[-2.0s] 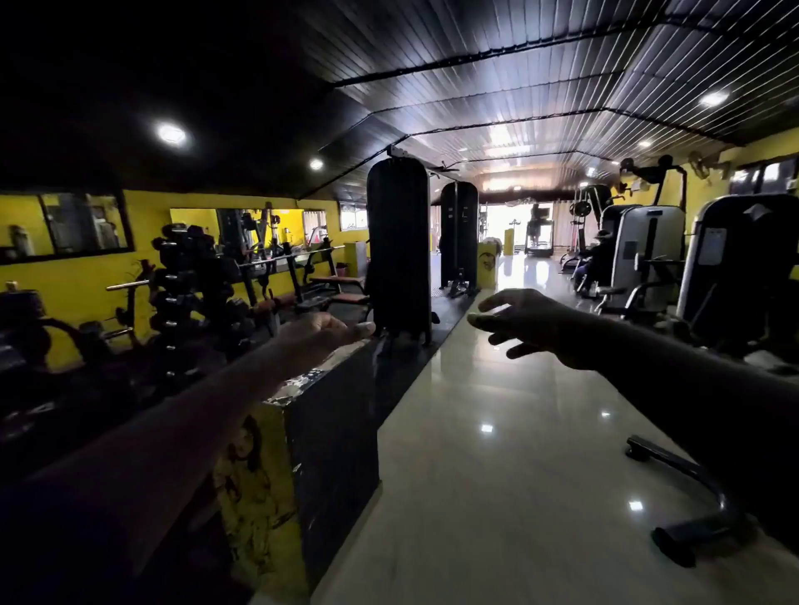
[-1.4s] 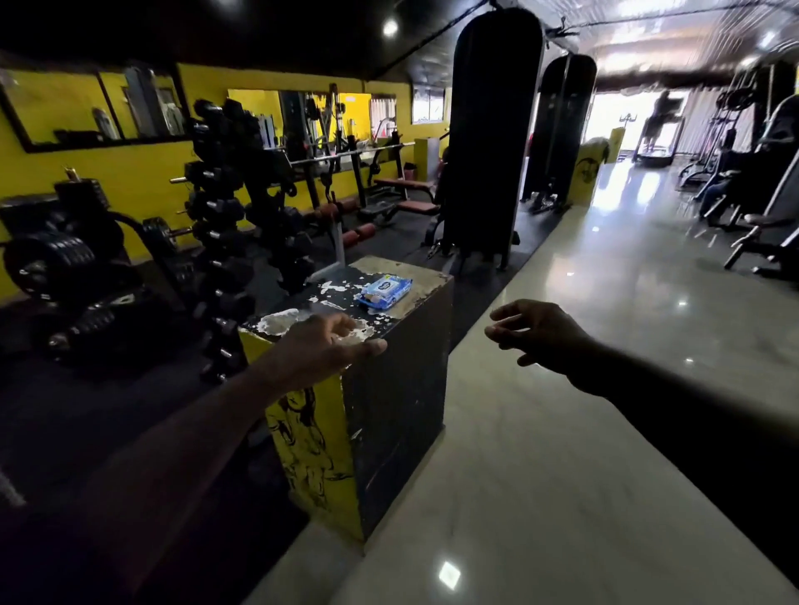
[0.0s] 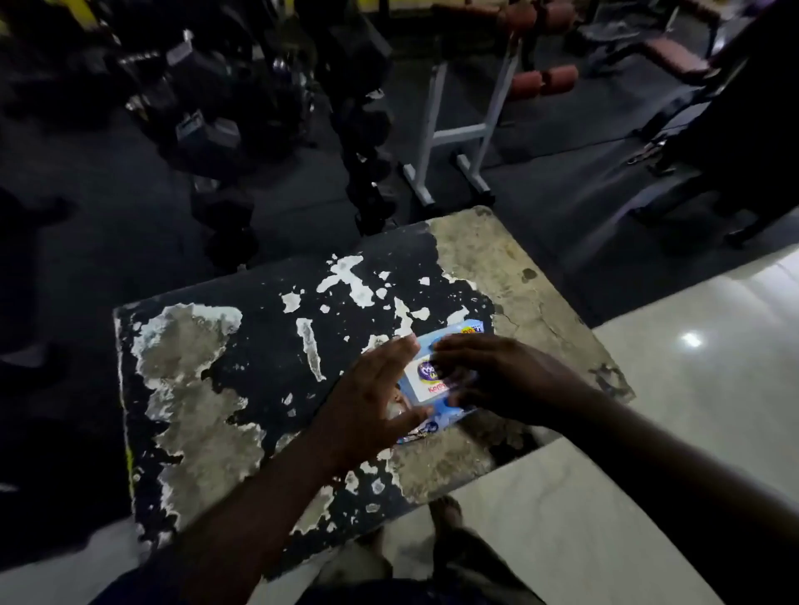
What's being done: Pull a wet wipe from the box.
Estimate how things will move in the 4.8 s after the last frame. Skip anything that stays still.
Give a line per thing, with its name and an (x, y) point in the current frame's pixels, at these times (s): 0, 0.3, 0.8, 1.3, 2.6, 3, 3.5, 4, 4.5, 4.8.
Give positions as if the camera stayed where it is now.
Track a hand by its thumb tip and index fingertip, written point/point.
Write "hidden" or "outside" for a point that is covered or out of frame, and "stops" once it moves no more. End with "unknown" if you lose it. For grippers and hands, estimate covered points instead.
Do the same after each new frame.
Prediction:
blue wet wipes pack with flip lid: (432, 380) (437, 374) (452, 382) (449, 377) (453, 381) stops
left hand: (431, 407)/(414, 344) (431, 408)/(409, 340) (429, 403)/(393, 331) (434, 405)/(397, 329) stops
right hand: (450, 395)/(436, 357) (453, 391)/(435, 357) (438, 336)/(447, 350) (432, 332)/(420, 317) (449, 367)/(454, 359) (441, 374)/(433, 360) (448, 373)/(457, 357) (457, 374)/(454, 359) (446, 375)/(443, 353) (449, 374)/(444, 357)

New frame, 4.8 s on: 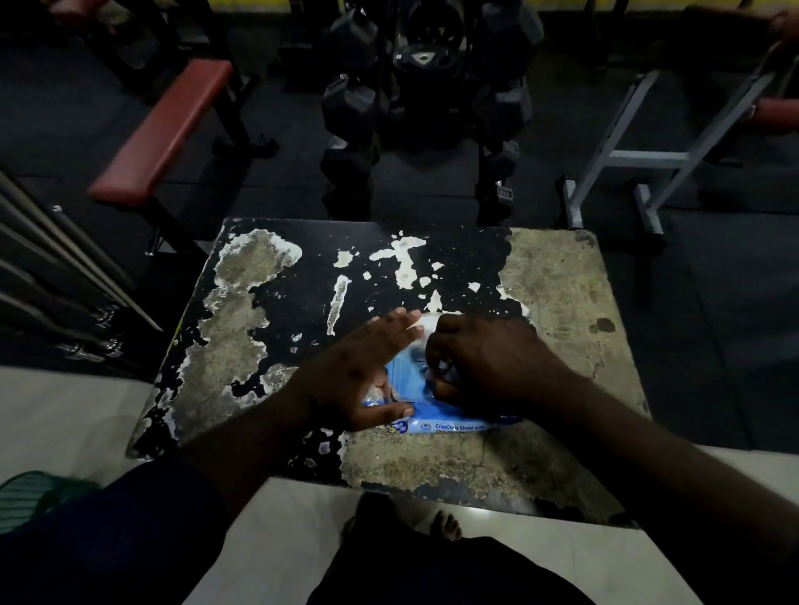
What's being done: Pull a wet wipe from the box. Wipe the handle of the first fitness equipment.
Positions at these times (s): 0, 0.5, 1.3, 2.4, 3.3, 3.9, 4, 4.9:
blue wet wipes pack with flip lid: (423, 390) (424, 390) (432, 392) (444, 400) (458, 392) (442, 425) (442, 425) hidden
white wet wipe: hidden (451, 355) (442, 313) (523, 378) (553, 358) (607, 356) (623, 405) hidden
left hand: (409, 403)/(413, 323) (411, 402)/(411, 320) (413, 406)/(414, 320) (434, 377)/(455, 339) (458, 390)/(462, 365) (599, 341)/(583, 340) (645, 377)/(622, 368) unknown
right hand: (431, 381)/(438, 363) (428, 355)/(441, 349) (488, 244)/(472, 255) (565, 311)/(532, 316) (578, 290)/(543, 295) (732, 325)/(700, 327) (759, 381)/(712, 392) unknown

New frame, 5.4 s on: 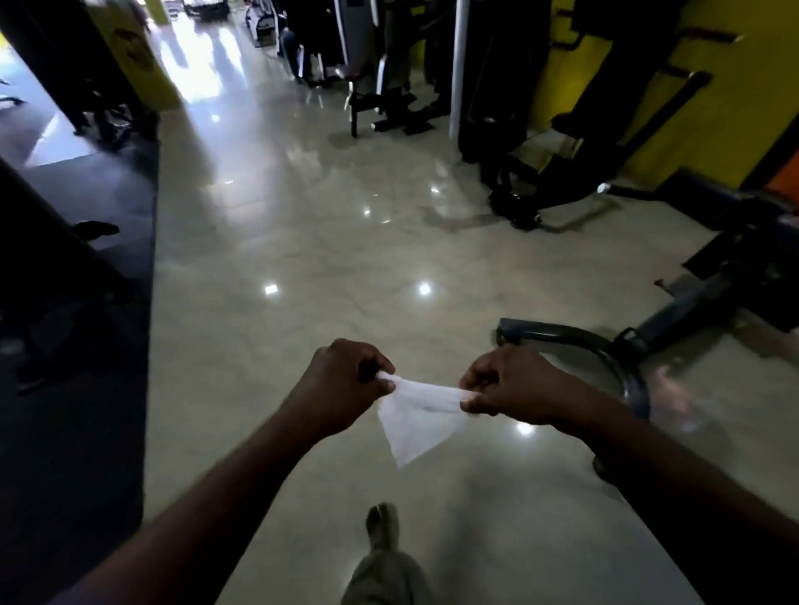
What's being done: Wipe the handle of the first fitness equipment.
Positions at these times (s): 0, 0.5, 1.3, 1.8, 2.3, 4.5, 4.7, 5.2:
white wet wipe: (421, 414) (497, 204) (516, 112) (474, 37) (494, 6) (555, 9) (554, 12) (562, 15)
left hand: (392, 384)/(394, 377) (479, 184)/(477, 191) (501, 103)/(496, 106) (463, 48)/(474, 44) outside (544, 24)/(544, 26) (545, 22)/(547, 22) (557, 5)/(558, 12)
right hand: (463, 405)/(459, 394) (527, 195)/(529, 196) (521, 106)/(530, 110) (473, 33)/(472, 40) outside/(495, 4) (558, 11)/(558, 8) (554, 16)/(554, 12) (559, 21)/(564, 13)

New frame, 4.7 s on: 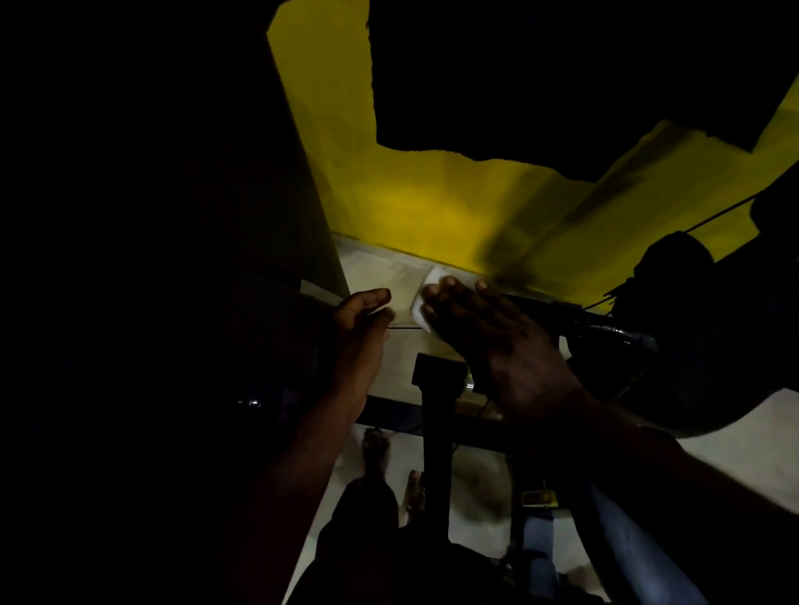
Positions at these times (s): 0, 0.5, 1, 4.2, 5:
white wet wipe: (427, 299) (480, 307) hidden (504, 273) (552, 305)
left hand: (384, 309)/(386, 292) (427, 270)/(428, 266) (429, 284)/(431, 272) (430, 285)/(449, 282) (495, 262)/(485, 276)
right hand: (461, 344)/(432, 305) (503, 364)/(496, 307) (524, 352)/(497, 295) (513, 317)/(481, 281) (576, 316)/(584, 294)

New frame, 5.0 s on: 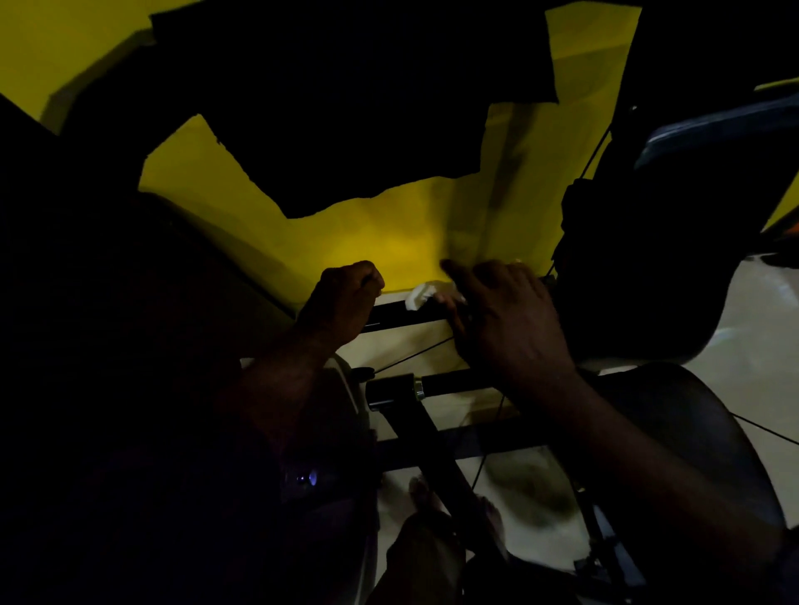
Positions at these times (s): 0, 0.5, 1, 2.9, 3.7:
white wet wipe: (424, 297) (442, 295) (459, 293) (513, 286) (546, 363)
left hand: (376, 279)/(381, 294) (374, 283)/(379, 295) (374, 282)/(374, 294) (415, 323)/(437, 276) (413, 324)/(434, 276)

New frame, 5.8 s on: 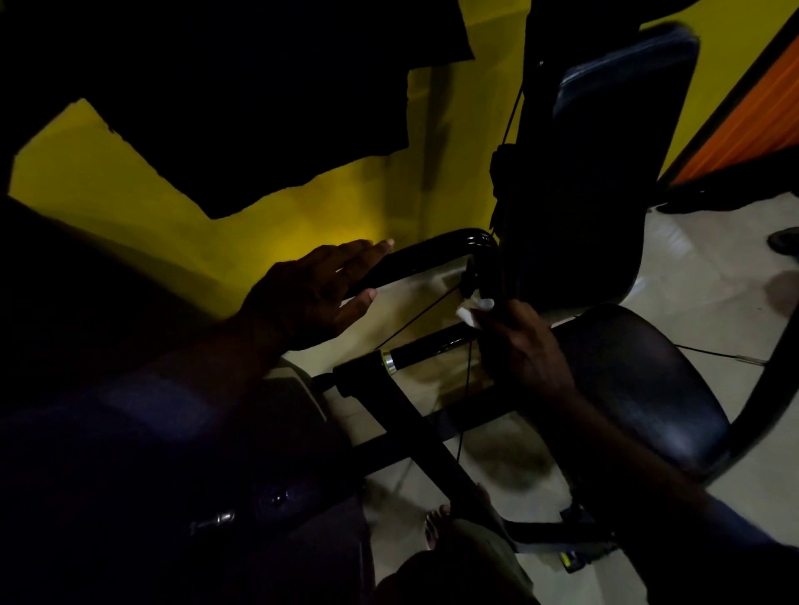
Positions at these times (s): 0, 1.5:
white wet wipe: (473, 311) (404, 342)
right hand: (496, 337)/(475, 318) (417, 387)/(400, 348)

